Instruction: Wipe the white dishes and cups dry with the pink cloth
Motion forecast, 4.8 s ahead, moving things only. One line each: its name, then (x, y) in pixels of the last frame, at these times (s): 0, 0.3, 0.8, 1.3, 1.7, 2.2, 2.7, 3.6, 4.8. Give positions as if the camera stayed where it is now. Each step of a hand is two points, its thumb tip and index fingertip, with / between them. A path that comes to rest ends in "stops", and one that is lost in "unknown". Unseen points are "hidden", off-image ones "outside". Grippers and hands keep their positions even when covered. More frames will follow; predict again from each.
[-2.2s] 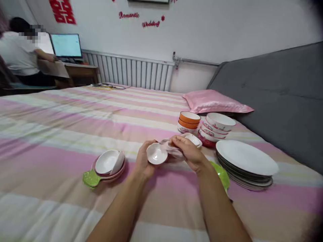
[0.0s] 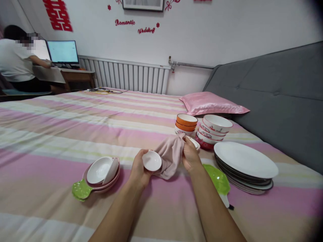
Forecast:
small white round dish: (152, 161) (162, 167) (162, 170) (160, 166) (168, 178) (150, 159) (147, 158) (153, 161) (154, 162)
pink cloth: (170, 156) (172, 148) (166, 150) (170, 147) (177, 147) (168, 148) (172, 150) (156, 154) (154, 153)
left hand: (149, 151)/(151, 150) (161, 153)/(167, 155) (165, 157)/(164, 157) (164, 153)/(165, 151) (176, 163)/(174, 165) (151, 147)/(148, 148) (145, 146)/(139, 144) (147, 147)/(152, 150) (149, 145)/(152, 150)
right hand: (177, 139)/(179, 136) (180, 139)/(182, 137) (180, 142)/(182, 139) (183, 139)/(184, 137) (200, 133)/(202, 133) (182, 139)/(184, 137) (188, 140)/(190, 137) (156, 154)/(157, 150) (157, 154)/(149, 150)

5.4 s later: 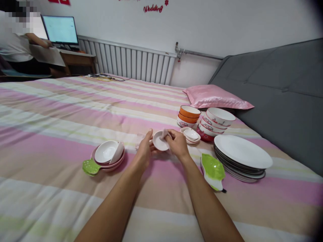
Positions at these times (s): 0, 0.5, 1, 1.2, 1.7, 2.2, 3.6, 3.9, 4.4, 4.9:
left hand: (155, 130)/(160, 138) (159, 143)/(162, 141) (157, 140)/(160, 143) (162, 141)/(162, 139) (157, 146)/(160, 143) (160, 144)/(161, 142) (155, 146)/(160, 138) (159, 143)/(159, 134) (157, 140)/(160, 130) (167, 143)/(162, 129)

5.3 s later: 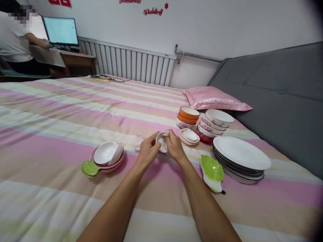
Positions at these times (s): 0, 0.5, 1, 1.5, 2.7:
left hand: (159, 146)/(167, 133) (164, 142)/(161, 131) (159, 138)/(163, 132) (165, 141)/(163, 131) (159, 141)/(162, 133)

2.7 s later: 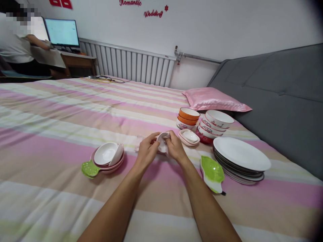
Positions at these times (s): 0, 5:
pink cloth: (165, 141) (165, 149)
left hand: (159, 142)/(162, 134) (158, 141)/(165, 142)

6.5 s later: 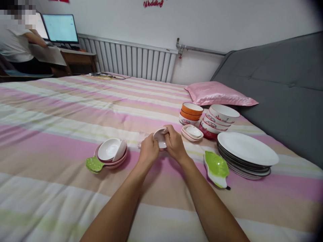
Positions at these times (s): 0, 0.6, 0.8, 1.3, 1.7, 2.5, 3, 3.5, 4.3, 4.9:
small white round dish: (160, 138) (164, 133) (162, 134) (160, 139) (161, 137) (160, 132) stops
left hand: (157, 139)/(162, 136) (167, 138)/(164, 133) (166, 136)/(163, 134) (155, 141)/(157, 139) (160, 141)/(160, 139) (167, 138)/(159, 135) (161, 136)/(158, 133) (162, 136)/(161, 134) (167, 139)/(160, 132) (163, 136)/(160, 136)

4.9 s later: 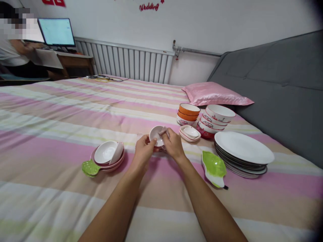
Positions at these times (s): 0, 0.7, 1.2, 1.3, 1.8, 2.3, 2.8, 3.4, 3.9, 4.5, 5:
small white round dish: (157, 136) (158, 136) (159, 136) (159, 136) (156, 135) (157, 137) (156, 148) stops
pink cloth: (162, 134) (164, 134) (170, 137) (171, 138) (170, 139) (170, 140) (169, 141) (160, 142) (161, 141) (160, 139) (158, 139)
left hand: (159, 138)/(157, 138) (160, 138)/(159, 138) (159, 138)/(159, 137) (159, 138)/(158, 137) (156, 138)/(157, 138) (157, 140)/(157, 139) (154, 144)/(151, 142) (160, 134)/(158, 134) (157, 133)/(155, 135) (156, 132)/(154, 134) (153, 132)/(152, 134)
right hand: (164, 133)/(161, 134) (168, 130)/(163, 124) (173, 125)/(166, 128) (174, 125)/(168, 129) unknown

